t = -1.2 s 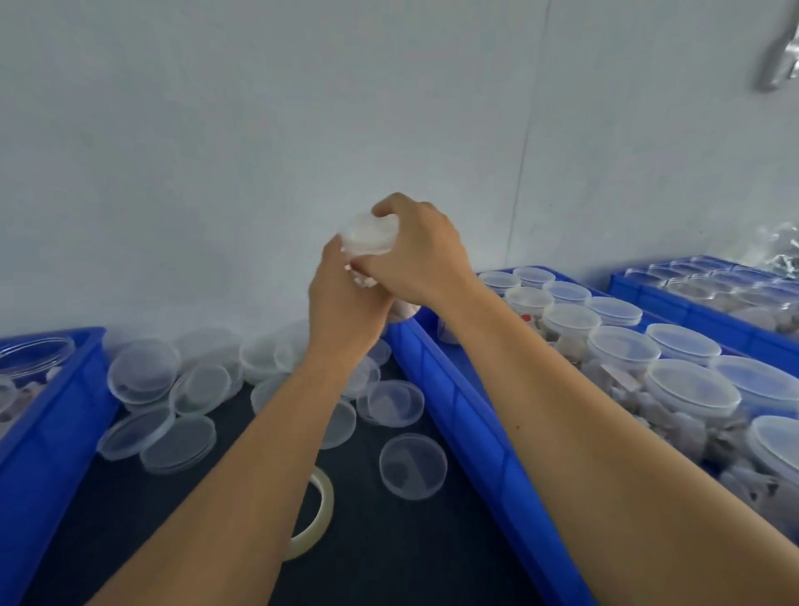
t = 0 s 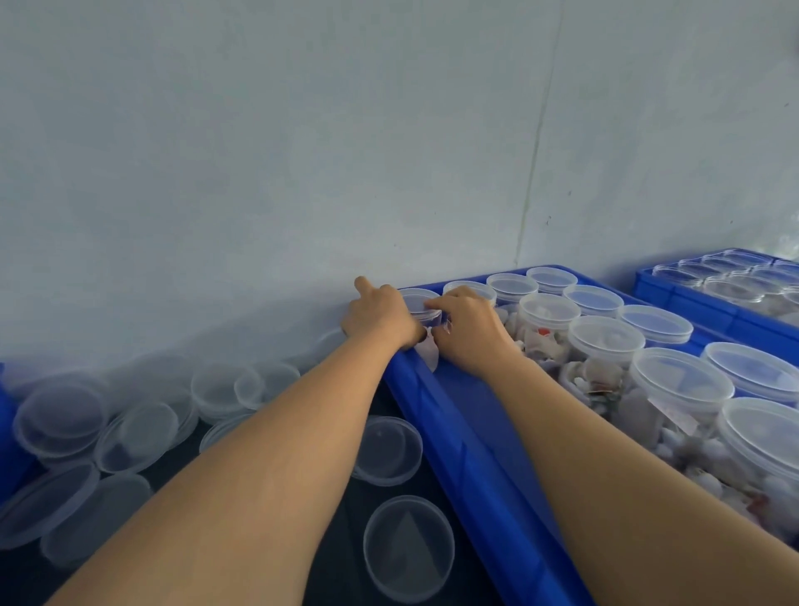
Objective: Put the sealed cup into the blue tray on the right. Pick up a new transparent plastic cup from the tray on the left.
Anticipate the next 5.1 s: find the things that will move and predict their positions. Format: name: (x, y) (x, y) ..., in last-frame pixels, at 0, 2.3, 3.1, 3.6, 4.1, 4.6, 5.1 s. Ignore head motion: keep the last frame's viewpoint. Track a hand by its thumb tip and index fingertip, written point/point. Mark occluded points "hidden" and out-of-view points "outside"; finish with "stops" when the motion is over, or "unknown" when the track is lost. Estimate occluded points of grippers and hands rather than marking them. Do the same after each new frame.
round translucent plastic lid: (99, 520) hidden hidden hidden hidden (144, 498) (83, 536)
left hand: (418, 333)/(384, 306) outside outside (21, 604)/outside (18, 601)/outside (38, 603)/outside (100, 603)/outside
right hand: (443, 330)/(429, 306) outside (47, 491)/outside (128, 515)/(35, 513) (90, 571)/(112, 554) (84, 552)/(133, 521) outside/(48, 539)

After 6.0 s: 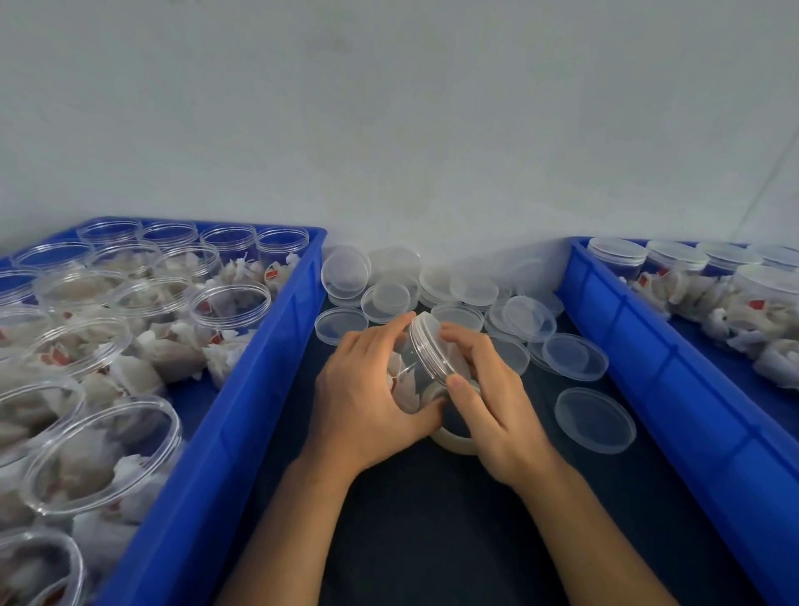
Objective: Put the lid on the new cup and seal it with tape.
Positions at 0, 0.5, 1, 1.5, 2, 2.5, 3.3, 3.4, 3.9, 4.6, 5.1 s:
clear plastic cup of tea bags: (411, 371) (416, 369) (418, 372) (427, 378) (368, 349) (376, 349) (368, 346) stops
round translucent plastic lid: (436, 349) (441, 347) (446, 348) (457, 356) (374, 316) stops
roll of clear yellowish tape: (459, 419) (459, 419) (459, 419) (459, 419) (457, 417) (471, 360) (443, 323) (444, 323) (451, 324) (475, 320) (470, 328)
left hand: (447, 397)/(409, 313) (453, 394)/(411, 311) (453, 398)/(415, 312) (456, 411)/(427, 313) (409, 356)/(346, 307) (404, 339)/(340, 290) (434, 330)/(415, 281) (434, 331)/(416, 285) (434, 341)/(421, 302) (446, 350)/(437, 314) (443, 350)/(436, 333)
right hand: (453, 374)/(443, 333) (459, 365)/(450, 340) (451, 367)/(453, 317) (445, 365)/(458, 338) (434, 376)/(445, 365) (464, 361)/(460, 330) (452, 367)/(442, 324) (452, 369)/(441, 325) (460, 363)/(446, 319) (456, 360)/(455, 328) (453, 358)/(459, 328)

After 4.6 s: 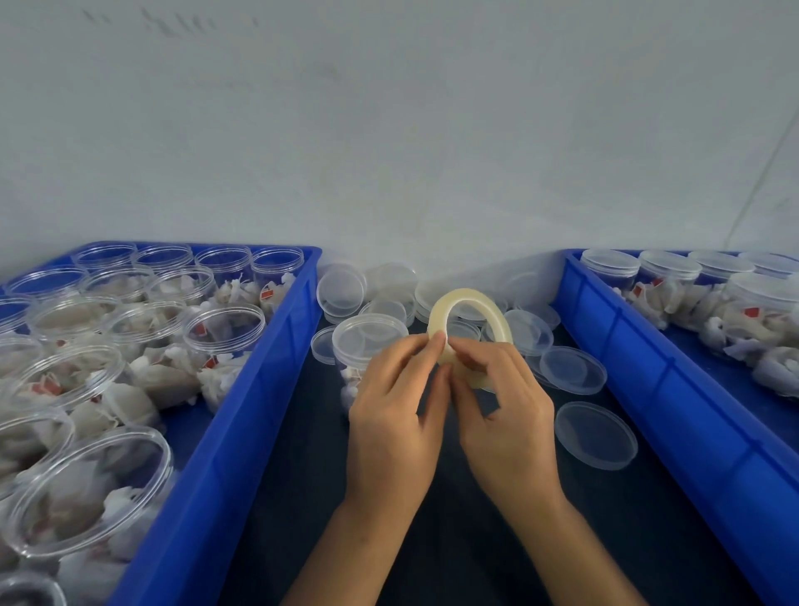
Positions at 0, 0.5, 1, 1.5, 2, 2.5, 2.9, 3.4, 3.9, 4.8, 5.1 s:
left hand: (442, 369)/(432, 334) (439, 369)/(431, 353) (439, 358)/(434, 340) (424, 345)/(426, 347) (426, 350)/(434, 351) (426, 354)/(433, 352) (424, 360)/(430, 364) (435, 359)/(436, 352) (435, 356)/(433, 347) (436, 361)/(427, 358) (433, 373)/(427, 373)
right hand: (453, 379)/(450, 347) (449, 377)/(454, 348) (448, 379)/(452, 356) (446, 381)/(445, 362) (446, 378)/(448, 358) (451, 377)/(455, 359) (447, 381)/(455, 362) (453, 378)/(455, 363) (450, 380)/(454, 364) (449, 385)/(443, 377) (444, 383)/(451, 361)

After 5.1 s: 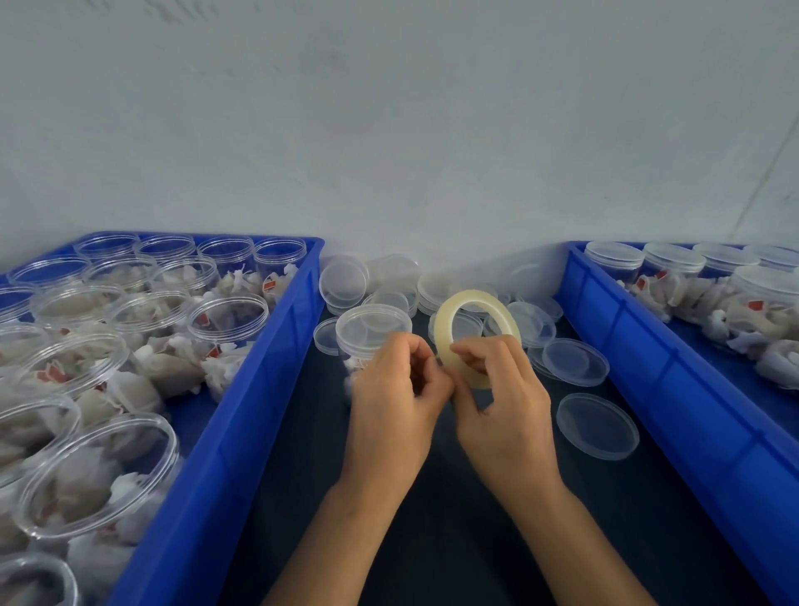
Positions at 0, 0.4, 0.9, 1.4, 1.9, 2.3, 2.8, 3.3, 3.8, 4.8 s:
clear plastic cup of tea bags: (366, 359) (366, 359) (366, 359) (366, 359) (366, 359) (380, 362) (390, 373) (408, 377) stops
round translucent plastic lid: (373, 327) (373, 327) (373, 327) (373, 327) (373, 327) (380, 327) (389, 326) (421, 344) stops
roll of clear yellowish tape: (477, 339) (475, 385) (475, 385) (471, 393) (477, 391) (473, 390) (477, 389) (488, 385) stops
left hand: (436, 362)/(431, 363) (444, 368)/(438, 369) (454, 368)/(449, 359) (441, 355)/(440, 359) (432, 352)/(434, 360) (392, 344)/(376, 320) (409, 352)/(359, 292) (440, 374)/(404, 290) (452, 370)/(401, 292) (444, 360)/(403, 299)
right hand: (447, 372)/(455, 351) (450, 378)/(436, 363) (451, 379)/(437, 375) (444, 373)/(426, 367) (453, 371)/(432, 375) (450, 374)/(438, 377) (450, 372)/(442, 373) (460, 364)/(456, 372) (460, 367)/(455, 376) (452, 362)/(451, 377)

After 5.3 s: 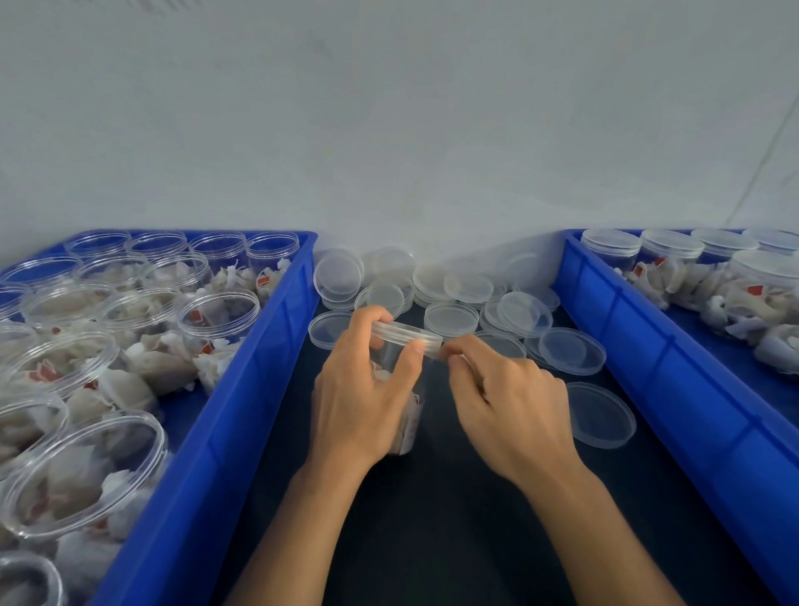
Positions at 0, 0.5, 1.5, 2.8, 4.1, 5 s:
clear plastic cup of tea bags: (398, 391) (405, 397) (399, 400) (380, 392) (391, 395) (382, 389)
roll of clear yellowish tape: (481, 377) (483, 374) (473, 381) (459, 378) (470, 377) (453, 375)
left hand: (416, 343)/(398, 321) (416, 344)/(405, 331) (429, 337)/(404, 305) (412, 345)/(370, 302) (394, 336)/(384, 334) (398, 327)/(378, 321)
right hand: (460, 356)/(445, 357) (464, 359)/(455, 345) (450, 357)/(436, 357) (429, 356)/(427, 349) (443, 355)/(434, 336) (431, 365)/(416, 333)

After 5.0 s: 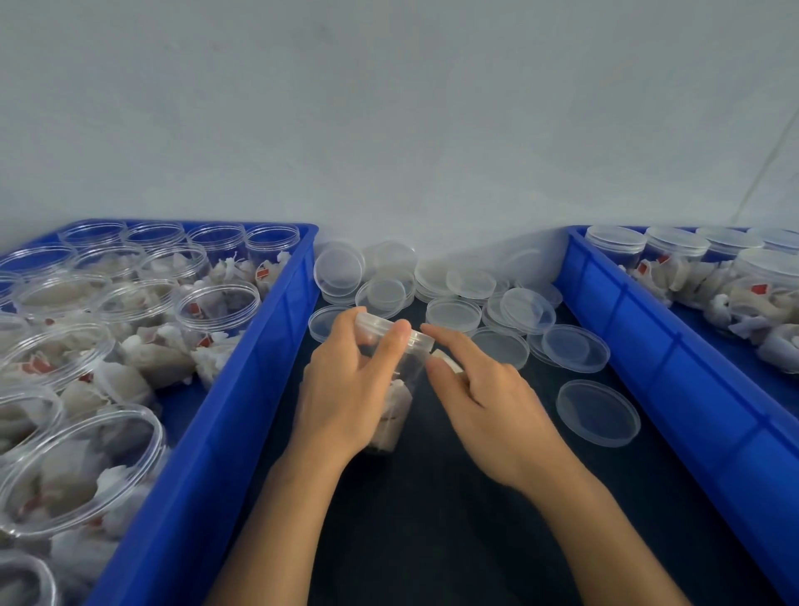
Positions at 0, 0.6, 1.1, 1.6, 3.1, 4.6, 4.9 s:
clear plastic cup of tea bags: (385, 385) (388, 394) (393, 393) (390, 383) (390, 390) (393, 387) (401, 390)
round translucent plastic lid: (396, 332) (400, 337) (406, 338) (403, 332) (402, 336) (407, 334) (413, 335)
roll of clear yellowish tape: (458, 371) (473, 372) (475, 375) (473, 369) (470, 366) (466, 364) (476, 366)
left hand: (403, 322)/(381, 316) (394, 323)/(394, 330) (413, 335)/(385, 314) (404, 328)/(390, 324) (409, 334)/(385, 325) (416, 334)/(393, 326) (416, 337)/(403, 330)
right hand: (436, 361)/(421, 329) (441, 352)/(434, 334) (440, 357)/(436, 342) (452, 357)/(432, 331) (452, 357)/(433, 332) (460, 355)/(439, 330) (460, 355)/(444, 333)

